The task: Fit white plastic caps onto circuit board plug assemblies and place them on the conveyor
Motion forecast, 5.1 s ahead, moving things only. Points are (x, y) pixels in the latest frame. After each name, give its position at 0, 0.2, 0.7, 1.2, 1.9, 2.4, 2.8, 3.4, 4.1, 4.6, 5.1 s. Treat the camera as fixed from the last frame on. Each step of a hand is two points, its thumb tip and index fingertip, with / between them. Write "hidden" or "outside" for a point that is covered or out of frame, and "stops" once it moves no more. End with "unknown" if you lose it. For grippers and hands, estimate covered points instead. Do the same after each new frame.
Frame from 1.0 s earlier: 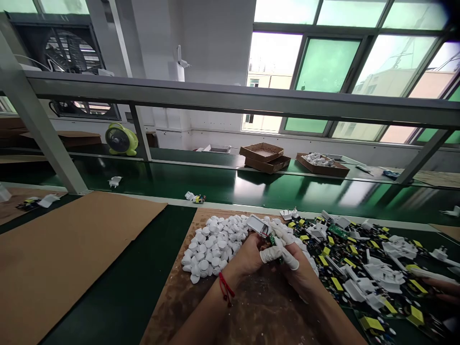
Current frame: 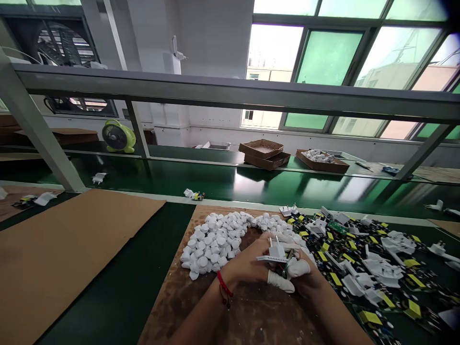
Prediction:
circuit board with white plug housing: (277, 258) (275, 258) (273, 254) (265, 242) (265, 243) (269, 246) (262, 234) (264, 225) (256, 221) (264, 233) (273, 240)
left hand: (301, 303)/(307, 263) (297, 302)/(303, 263) (299, 293)/(302, 261) (293, 267)/(285, 222) (294, 268)/(288, 225) (294, 278)/(292, 231) (282, 248)/(276, 223) (277, 245)/(266, 220) (266, 232)/(251, 214) (260, 242)/(260, 224) (277, 251)/(270, 216)
right hand: (289, 269)/(271, 244) (284, 264)/(271, 245) (282, 251)/(276, 244) (281, 238)/(273, 241) unknown

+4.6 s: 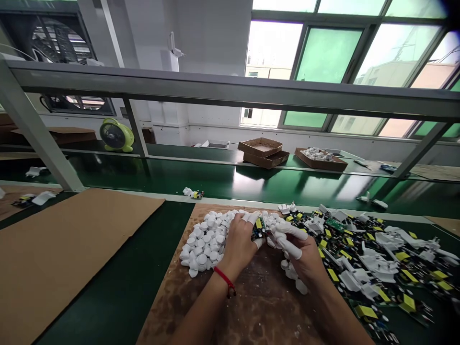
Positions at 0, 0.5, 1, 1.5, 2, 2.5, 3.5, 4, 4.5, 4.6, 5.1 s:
circuit board with white plug housing: (262, 231) (272, 237) (279, 251) (279, 262) (284, 273) (285, 275) (289, 280) (287, 275) (282, 268) (282, 264) (281, 252)
white plastic cap: hidden hidden hidden hidden hidden hidden hidden hidden (283, 255) (283, 251) (285, 242)
left hand: (258, 239)/(259, 222) (275, 248)/(268, 214) (281, 270)/(275, 214) (275, 279)/(279, 219) (280, 295)/(284, 222) (279, 295)/(278, 215) (278, 301)/(273, 213) (278, 294)/(271, 211) (275, 281)/(272, 213) (279, 277)/(274, 213) (288, 268)/(283, 218)
right hand: (276, 243)/(278, 231) (290, 228)/(290, 218) (287, 237)/(284, 230) (288, 248)/(278, 238) (291, 265)/(285, 255) (295, 264)/(275, 242) (298, 264)/(283, 263) (289, 261)/(277, 255) (286, 252)/(275, 238) (287, 249)/(273, 229) (289, 230)/(280, 229)

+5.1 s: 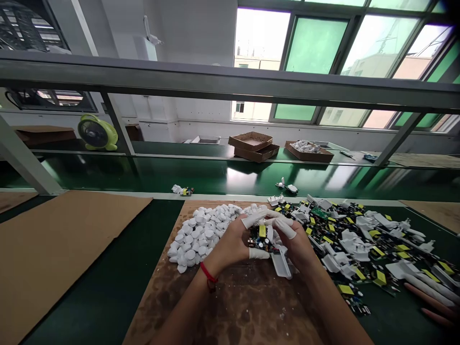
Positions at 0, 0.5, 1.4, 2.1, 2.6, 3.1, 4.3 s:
circuit board with white plug housing: (267, 242) (265, 242) (269, 243) (275, 249) (217, 196) (187, 185) (188, 174)
white plastic cap: (270, 233) (268, 231) (271, 231) (280, 241) hidden hidden hidden
left hand: (273, 258)/(268, 210) (270, 252)/(271, 222) (275, 258)/(265, 208) (284, 268)/(277, 221) (212, 198)/(214, 187) (181, 196)/(184, 186) (174, 180)/(177, 182)
right hand: (274, 221)/(267, 221) (270, 223)/(266, 220) (281, 231)/(268, 216) (277, 230)/(268, 223) (299, 208)/(284, 206) (303, 211)/(287, 208) (292, 216)/(281, 212)

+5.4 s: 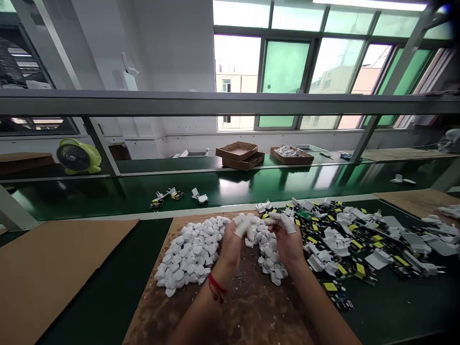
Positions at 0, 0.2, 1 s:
left hand: (247, 220)/(249, 229) (258, 246)/(251, 255) (254, 245)/(252, 253)
right hand: (280, 217)/(273, 217) (272, 216)/(263, 216) (309, 240)/(301, 239)

